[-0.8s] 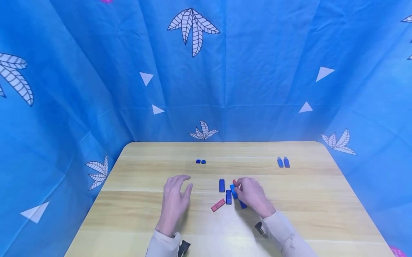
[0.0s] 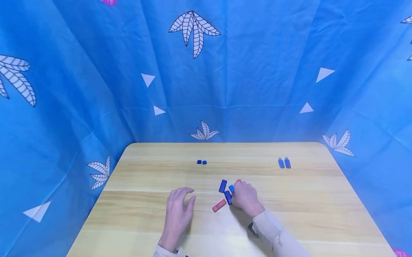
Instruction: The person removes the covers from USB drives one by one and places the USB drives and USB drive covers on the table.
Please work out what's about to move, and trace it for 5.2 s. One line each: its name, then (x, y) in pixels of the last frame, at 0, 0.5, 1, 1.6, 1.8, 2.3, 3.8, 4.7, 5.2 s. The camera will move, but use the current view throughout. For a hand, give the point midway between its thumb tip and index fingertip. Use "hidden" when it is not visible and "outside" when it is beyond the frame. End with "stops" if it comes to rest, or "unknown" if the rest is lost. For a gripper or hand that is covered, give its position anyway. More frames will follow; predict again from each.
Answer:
light blue USB drive: (232, 190) (232, 190) (234, 185) (232, 177) (230, 176) (225, 183) (225, 192) (241, 185) (266, 153)
light blue USB cover: (231, 187) (230, 187) (232, 182) (231, 172) (227, 172) (221, 176) hidden (194, 168) (196, 173)
left hand: (192, 195) (193, 196) (195, 196) (208, 187) (213, 183) (220, 179) (222, 186) (191, 169) (197, 177)
right hand: (234, 197) (234, 197) (234, 194) (232, 184) (229, 184) (225, 189) (223, 202) (239, 196) (261, 159)

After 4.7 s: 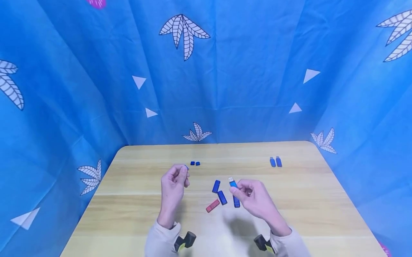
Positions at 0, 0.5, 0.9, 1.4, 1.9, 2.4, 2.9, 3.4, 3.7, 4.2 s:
light blue USB drive: (233, 183) (256, 152) (265, 150) (267, 156) (267, 161) stops
light blue USB cover: (187, 168) (189, 173) (191, 178) (193, 183) (194, 183) (195, 183) (197, 182) (200, 180) (202, 176) (198, 168)
left hand: (184, 169) (190, 177) (191, 181) (193, 184) (194, 185) (195, 185) (196, 184) (200, 182) (199, 176) (193, 170)
right hand: (231, 194) (252, 157) (265, 156) (266, 162) (266, 168) (267, 169) (270, 167) (268, 164) (264, 162) (262, 165)

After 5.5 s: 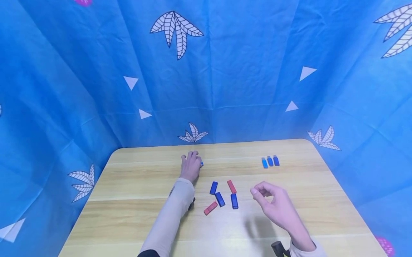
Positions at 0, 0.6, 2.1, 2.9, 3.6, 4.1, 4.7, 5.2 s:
dark blue USB drive: (234, 202) (234, 202) (234, 202) (234, 202) (229, 204) (227, 194) (227, 184) (225, 183)
left hand: (199, 164) (197, 163) (187, 197) (190, 203) (191, 205) (192, 203) (199, 197) (208, 192)
right hand: (249, 193) (249, 196) (234, 191) (230, 197) (231, 203) (228, 194) (228, 188) (227, 186)

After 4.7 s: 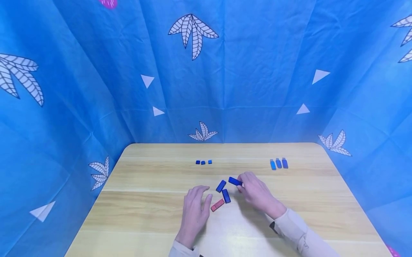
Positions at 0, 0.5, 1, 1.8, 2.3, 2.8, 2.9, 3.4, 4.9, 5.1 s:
dark blue USB drive: (235, 181) (233, 180) (231, 182) (231, 188) (231, 189) (231, 186) (231, 186) (229, 185) (225, 191) (224, 191)
dark blue USB cover: hidden hidden hidden hidden hidden (238, 184) (237, 183) (229, 180) hidden hidden
left hand: (208, 193) (217, 187) (221, 183) (224, 186) (223, 186) (224, 188) (226, 189) (230, 193) (220, 190) (220, 190)
right hand: (236, 186) (235, 184) (232, 185) (229, 192) (228, 193) (231, 189) (231, 187) (227, 186) (224, 199) (224, 200)

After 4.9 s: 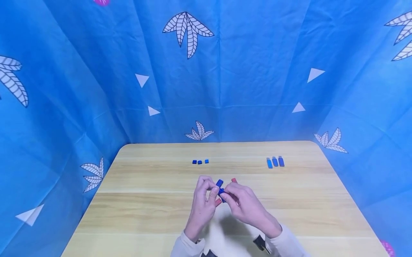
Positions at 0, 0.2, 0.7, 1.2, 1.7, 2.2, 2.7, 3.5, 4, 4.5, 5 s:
dark blue USB drive: (221, 191) (221, 192) (226, 193) (245, 193) (250, 177) (257, 158) (262, 153) (265, 162) stops
dark blue USB cover: hidden hidden hidden hidden hidden (200, 183) (201, 183) (203, 184) (204, 185) (205, 184) (202, 174)
right hand: (221, 200) (221, 200) (225, 201) (243, 202) (248, 182) (256, 163) (262, 158) (263, 167) (264, 170) (265, 170) (270, 162)

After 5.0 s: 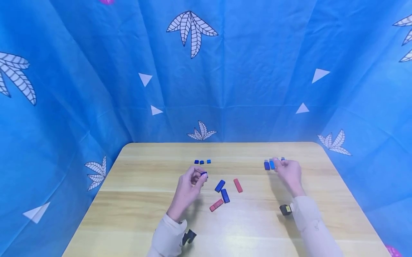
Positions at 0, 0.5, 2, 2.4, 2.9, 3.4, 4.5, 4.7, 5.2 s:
dark blue USB cover: (204, 174) (212, 158) (216, 161) stops
left hand: (204, 174) (211, 159) (213, 158) (208, 151) (189, 156) (176, 184) (174, 198) (174, 199) (176, 201)
right hand: (273, 163) (266, 167) (258, 190) (258, 186) (248, 184) (229, 188) (221, 199) stops

